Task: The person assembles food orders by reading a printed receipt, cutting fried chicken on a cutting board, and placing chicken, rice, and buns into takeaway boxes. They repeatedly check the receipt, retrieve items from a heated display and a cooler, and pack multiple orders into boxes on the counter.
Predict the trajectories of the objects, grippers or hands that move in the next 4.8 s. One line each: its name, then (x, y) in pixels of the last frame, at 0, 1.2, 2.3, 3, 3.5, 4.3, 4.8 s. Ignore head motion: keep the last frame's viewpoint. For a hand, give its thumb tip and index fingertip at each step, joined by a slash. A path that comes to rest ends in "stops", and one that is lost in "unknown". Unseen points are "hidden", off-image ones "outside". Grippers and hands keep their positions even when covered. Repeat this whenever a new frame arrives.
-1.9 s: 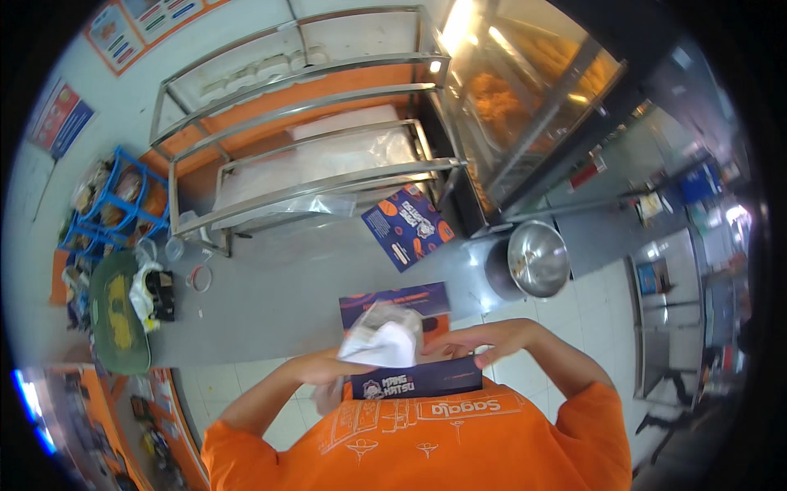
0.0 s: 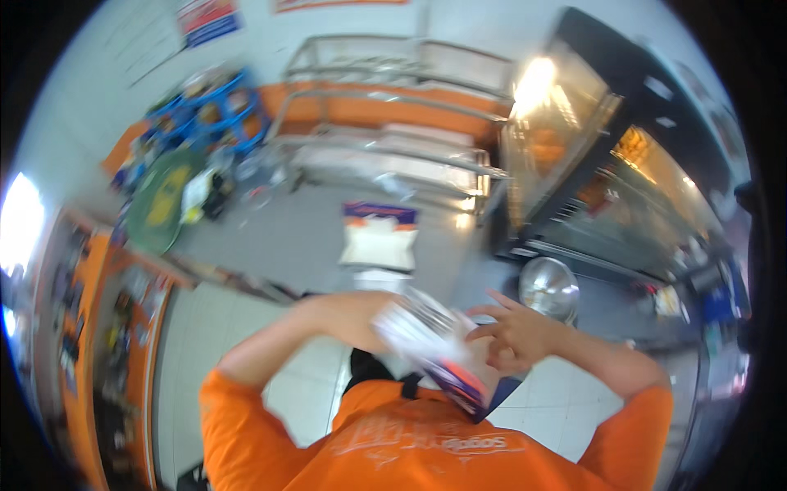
printed paper receipt: (421, 325) (426, 240) (677, 291) hidden hidden (721, 292) (652, 358)
purple takeaway box: (467, 374) (471, 256) (488, 263) stops
left hand: (395, 350)/(405, 341) (413, 261)/(419, 254) (680, 296)/(672, 277) (737, 203)/(736, 184) (733, 193)/(727, 175) (721, 314)/(718, 309) (658, 370)/(657, 365)
right hand: (489, 377)/(475, 363) (499, 296)/(500, 279) (738, 177)/(738, 174) unknown

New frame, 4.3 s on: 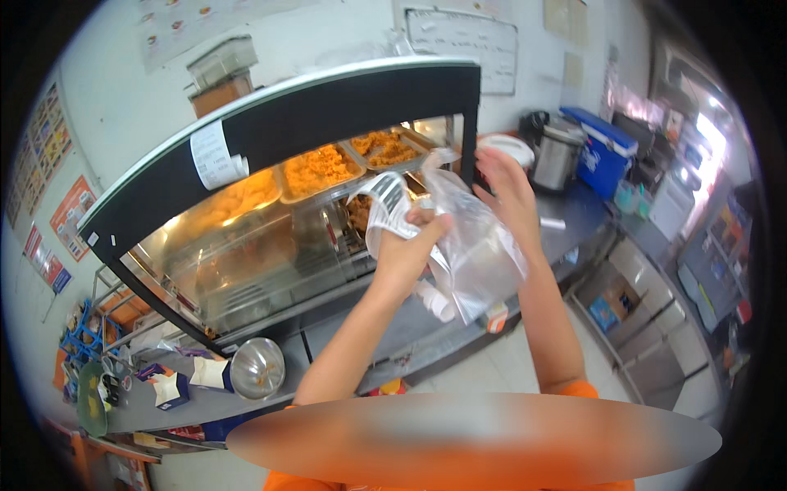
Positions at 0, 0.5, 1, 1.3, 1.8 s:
printed paper receipt: (391, 209) (418, 359) (608, 331) (620, 289) (631, 236)
left hand: (448, 223)/(419, 229) (453, 362)/(450, 354) (622, 353)/(616, 351) (630, 303)/(626, 303) (636, 248)/(632, 248)
right hand: (494, 163)/(485, 150) (549, 378)/(547, 375) (630, 349)/(629, 347) (637, 313)/(638, 306) (622, 255)/(619, 253)

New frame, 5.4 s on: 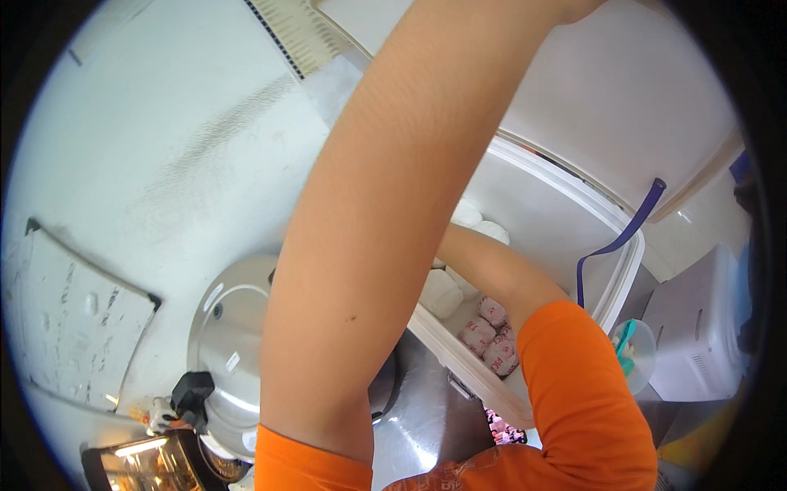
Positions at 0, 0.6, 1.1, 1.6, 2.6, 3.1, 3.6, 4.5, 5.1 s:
printed paper receipt: hidden (530, 235) outside outside outside outside outside outside outside
blue cooler lid: (603, 104) (374, 295) hidden hidden outside stops
right hand: (361, 232)/(364, 221) (491, 490)/(472, 452) outside outside outside outside outside (118, 478)/(114, 470) (117, 478)/(113, 470)

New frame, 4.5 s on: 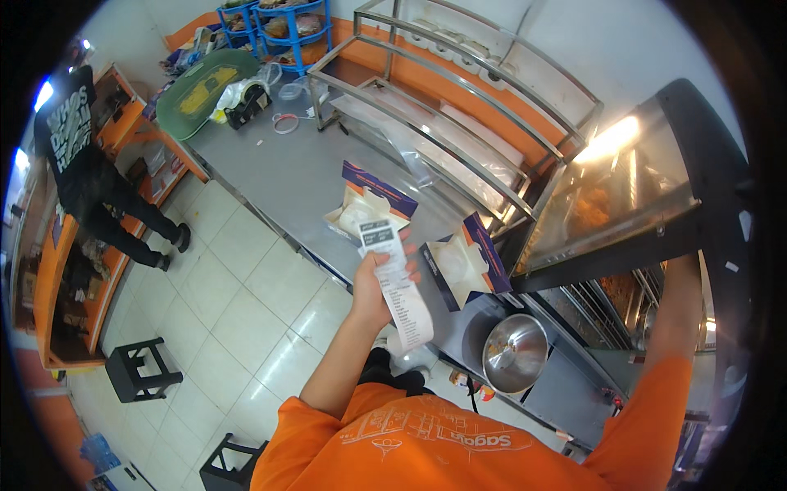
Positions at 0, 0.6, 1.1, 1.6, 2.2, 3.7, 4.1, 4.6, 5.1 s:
printed paper receipt: (396, 280) (429, 300) (496, 320) (543, 364) (600, 451) (627, 404) (629, 405) (621, 413) (627, 413)
fried chicken cutlet: hidden hidden hidden (676, 267) (628, 452) (631, 420) stops
fried chicken cutlet: hidden hidden hidden hidden (622, 447) (623, 399) stops
white-handled kitchen knife: (635, 421) (635, 421) (635, 421) (635, 421) (635, 421) (629, 419) (625, 416) (621, 425) (617, 423)
left hand: (384, 255)/(404, 235) (416, 264)/(454, 245) (496, 295)/(520, 279) (540, 389)/(552, 353) (601, 460)/(601, 447) (623, 407)/(630, 401) (624, 406)/(632, 398) (613, 416)/(622, 406) (619, 419)/(630, 405)
right hand: (668, 192)/(675, 192) (663, 180)/(670, 179) (649, 161)/(656, 160) (686, 226)/(669, 209) (630, 451)/(633, 442) (630, 431)/(629, 430) (629, 426)/(626, 425) (628, 429)/(618, 435) (620, 432)/(619, 430)

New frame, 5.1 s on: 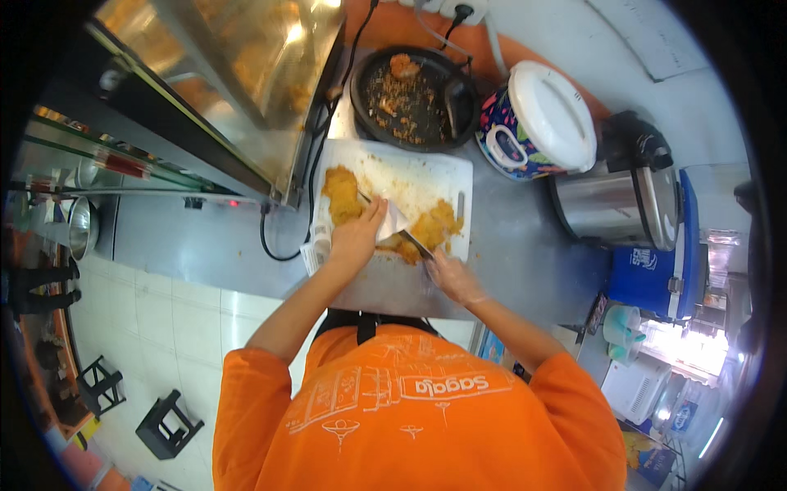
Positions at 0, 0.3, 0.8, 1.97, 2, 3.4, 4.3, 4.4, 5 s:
printed paper receipt: (389, 221) (385, 209) (388, 227) (168, 359) (159, 352) (64, 201) (71, 239) (71, 239) (58, 247)
purple takeaway box: (71, 197) (71, 197) (71, 197) (71, 197) (71, 197) (68, 193) (54, 227) (54, 227) (26, 235)
fried chicken cutlet: (425, 232) (425, 232) (425, 232) (407, 223) (410, 224) (53, 211) (73, 209) stops
white-handled kitchen knife: (418, 247) (447, 243) (416, 254) hidden hidden hidden hidden hidden hidden
left hand: (365, 237)/(383, 202) (368, 245)/(388, 211) (370, 241)/(379, 222) (159, 350)/(149, 336) (149, 343)/(140, 331) (69, 193)/(67, 193) (72, 237)/(75, 238) (72, 237)/(75, 238) (59, 242)/(59, 243)
right hand: (435, 265)/(441, 261) (468, 285)/(475, 286) (430, 272)/(437, 266) (406, 234)/(414, 206) (410, 233)/(421, 204) (52, 197)/(53, 196) (76, 215)/(76, 200) (73, 226)/(73, 216) (51, 235)/(57, 231)

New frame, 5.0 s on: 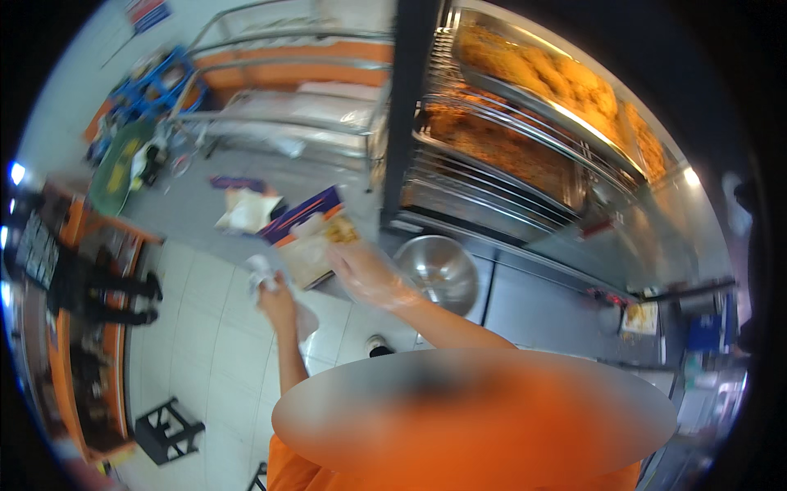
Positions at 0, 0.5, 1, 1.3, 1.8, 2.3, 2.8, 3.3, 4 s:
printed paper receipt: (266, 277) (604, 346) (630, 309) (642, 283) (637, 289) (630, 296) (628, 304) (621, 304) (603, 361)
white-handled kitchen knife: hidden (672, 332) (665, 317) (660, 310) (651, 305) (645, 310) (642, 316) (631, 317) (664, 305)
left hand: (278, 272)/(268, 273) (609, 364)/(602, 364) (628, 319)/(632, 301) (640, 295)/(646, 285) (628, 289)/(638, 280) (621, 297)/(629, 285) (619, 309)/(625, 294) (615, 316)/(620, 294) (610, 352)/(604, 351)
right hand: (329, 264)/(332, 259) (641, 345)/(643, 337) (659, 340)/(659, 336) (651, 332)/(649, 332) (643, 321)/(642, 321) (640, 324)/(638, 321) (638, 329)/(638, 328) (626, 331)/(625, 328) (625, 315)/(632, 293)

